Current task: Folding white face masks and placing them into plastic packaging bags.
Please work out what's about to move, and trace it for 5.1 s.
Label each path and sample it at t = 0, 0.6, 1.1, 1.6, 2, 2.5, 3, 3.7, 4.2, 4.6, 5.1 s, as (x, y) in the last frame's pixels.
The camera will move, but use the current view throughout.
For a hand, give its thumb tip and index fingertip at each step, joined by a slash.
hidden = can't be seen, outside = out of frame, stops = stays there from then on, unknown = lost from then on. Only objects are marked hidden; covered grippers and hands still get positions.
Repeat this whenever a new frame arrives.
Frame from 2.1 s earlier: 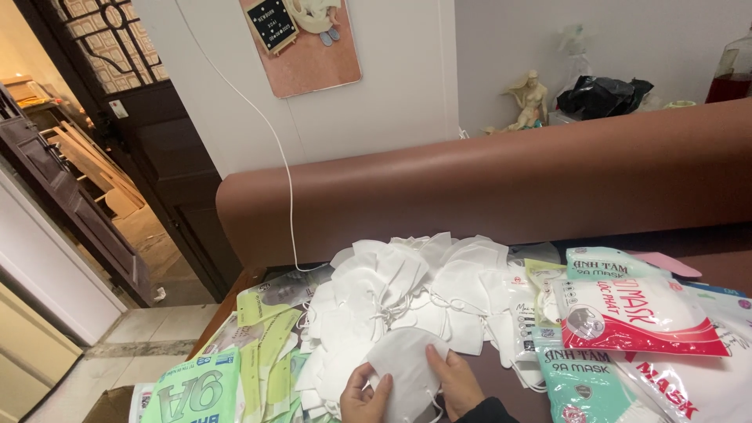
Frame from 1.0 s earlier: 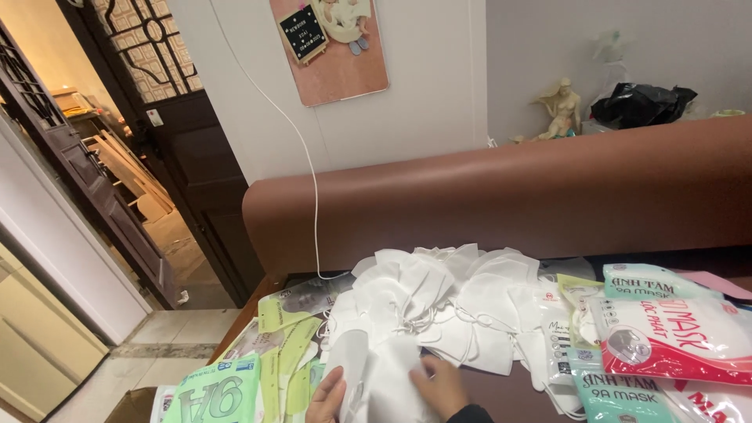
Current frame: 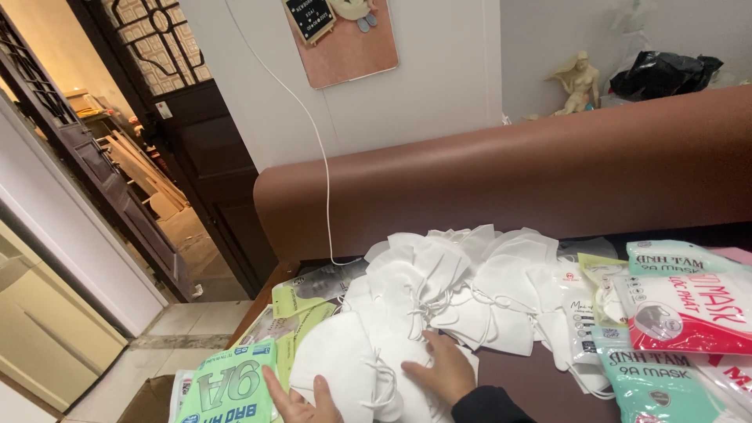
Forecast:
stack of white face masks: (338, 370) (364, 358) (398, 360) (365, 356) (402, 365) (368, 366) (374, 365) (335, 365) (368, 365) (392, 363) (389, 360)
left hand: (318, 378)/(272, 370) (365, 368)/(358, 354) (381, 352)/(383, 339) (345, 375)/(344, 357) (375, 359)/(383, 352) (358, 376)/(316, 353) (351, 355)/(364, 356) (322, 372)/(309, 362) (364, 370)/(363, 356) (387, 363)/(383, 357) (383, 360)/(378, 357)
right hand: (406, 363)/(422, 338) (449, 328)/(449, 336) (431, 337)/(425, 333) (467, 332)/(469, 329) (432, 335)/(433, 336) (427, 357)/(435, 332) (447, 315)/(449, 316) (409, 379)/(417, 350) (434, 333)/(438, 323) (405, 344)/(399, 346) (446, 314)/(444, 322)

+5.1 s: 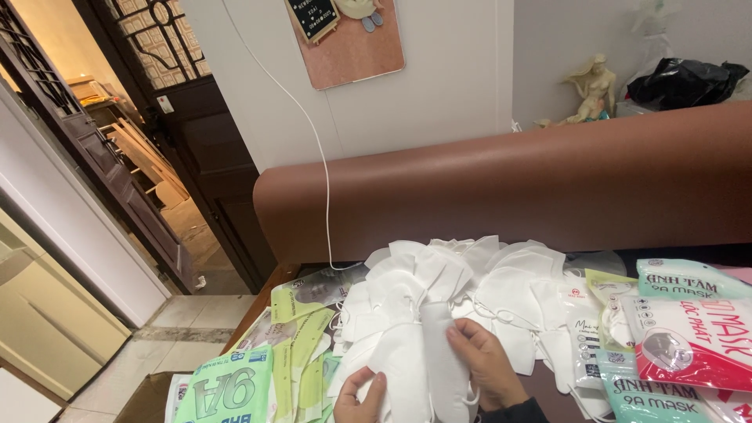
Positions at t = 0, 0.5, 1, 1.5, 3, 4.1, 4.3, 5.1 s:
stack of white face masks: (388, 374) (400, 370) (390, 369) (356, 371) (372, 376) (383, 377) (355, 375) (366, 374)
left hand: (382, 374)/(376, 370) (375, 374)/(367, 371) (388, 379)/(370, 358) (353, 378)/(347, 368) (360, 380)/(356, 374) (371, 377)/(368, 396) (342, 376)/(346, 371) (350, 374)/(351, 371)
right hand: (448, 330)/(446, 338) (446, 331)/(441, 333) (420, 348)/(423, 340) (453, 384)/(457, 373) (440, 359)/(441, 341) (425, 344)/(426, 337) (440, 359)/(441, 345) (460, 371)/(461, 367)

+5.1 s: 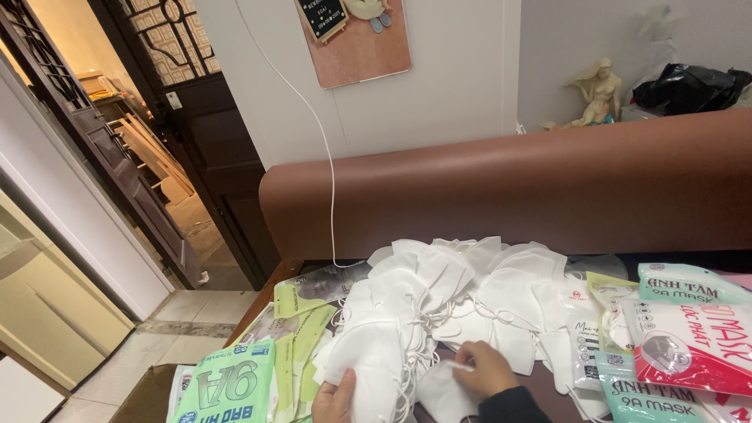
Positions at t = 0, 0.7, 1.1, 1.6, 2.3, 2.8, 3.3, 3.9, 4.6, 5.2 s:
stack of white face masks: (367, 370) (407, 376) (392, 373) (390, 374) (386, 377) (382, 379) (379, 380) (386, 379) (385, 382) (386, 386)
loose bunch of white face masks: (427, 273) (427, 273) (427, 273) (424, 273) (486, 329) (502, 328) stops
white face mask: hidden hidden hidden hidden hidden hidden hidden (472, 360) (455, 356) (434, 358)
left hand: (350, 370)/(352, 367) (412, 354)/(422, 372) (377, 372)/(375, 375) unknown
right hand: (459, 370)/(460, 366) (457, 341)/(454, 336) (450, 327)/(449, 327) (409, 290)/(474, 276) (511, 348)/(552, 310) (446, 364)/(452, 353) (433, 391)/(430, 371) (482, 366)/(503, 335) (467, 343)/(472, 336) (432, 374)/(430, 363)

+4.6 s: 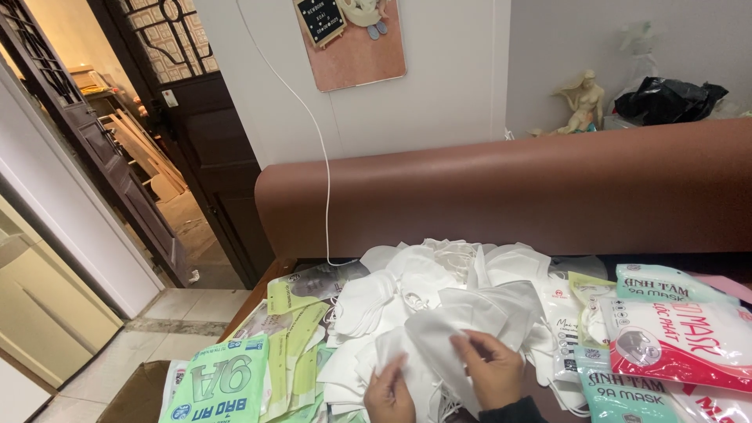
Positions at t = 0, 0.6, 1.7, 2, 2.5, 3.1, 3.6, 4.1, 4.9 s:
stack of white face masks: (376, 376) (377, 379) (379, 379) (379, 379) (384, 376) (388, 371) (389, 376) (411, 372) (414, 375)
white face mask: (444, 350) (424, 353) (427, 355) (418, 367) (416, 355) (397, 362) hidden hidden hidden
white face mask: hidden hidden hidden hidden (467, 356) (459, 359) (428, 350) (424, 364) hidden
left hand: (396, 371)/(402, 353) (425, 372)/(422, 359) (405, 368)/(411, 380) (404, 369)/(378, 342) (393, 363)/(396, 383) (379, 369)/(381, 355) (411, 373)/(402, 355) (392, 365)/(398, 375) (376, 359)/(393, 360)
right hand: (455, 338)/(460, 332) (422, 368)/(419, 357) (410, 378)/(423, 350) (433, 367)/(433, 344) (403, 378)/(407, 354) (480, 347)/(482, 350) (413, 369)/(412, 355) (431, 353)/(458, 314) (444, 367)/(443, 355)

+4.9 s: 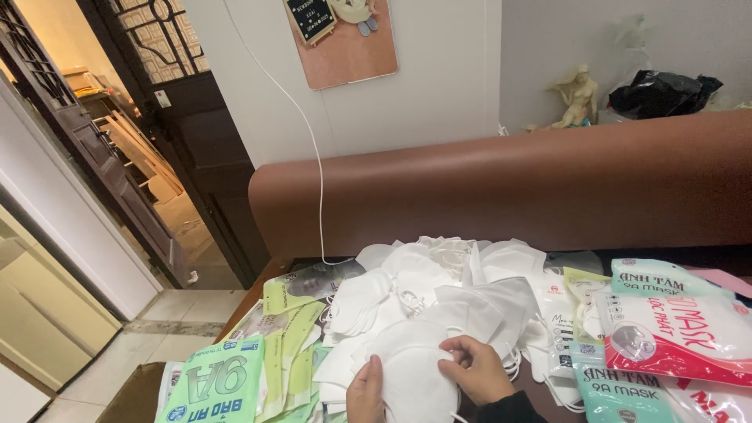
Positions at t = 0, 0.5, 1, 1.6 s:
stack of white face masks: (411, 371) (417, 370) (370, 365) (397, 366)
left hand: (374, 356)/(391, 357) (382, 367)/(389, 355) (349, 367)/(345, 356) (375, 358)/(379, 350)
right hand: (442, 364)/(441, 351) (454, 345)/(455, 342) (480, 338)/(484, 325) (453, 338)/(453, 320)

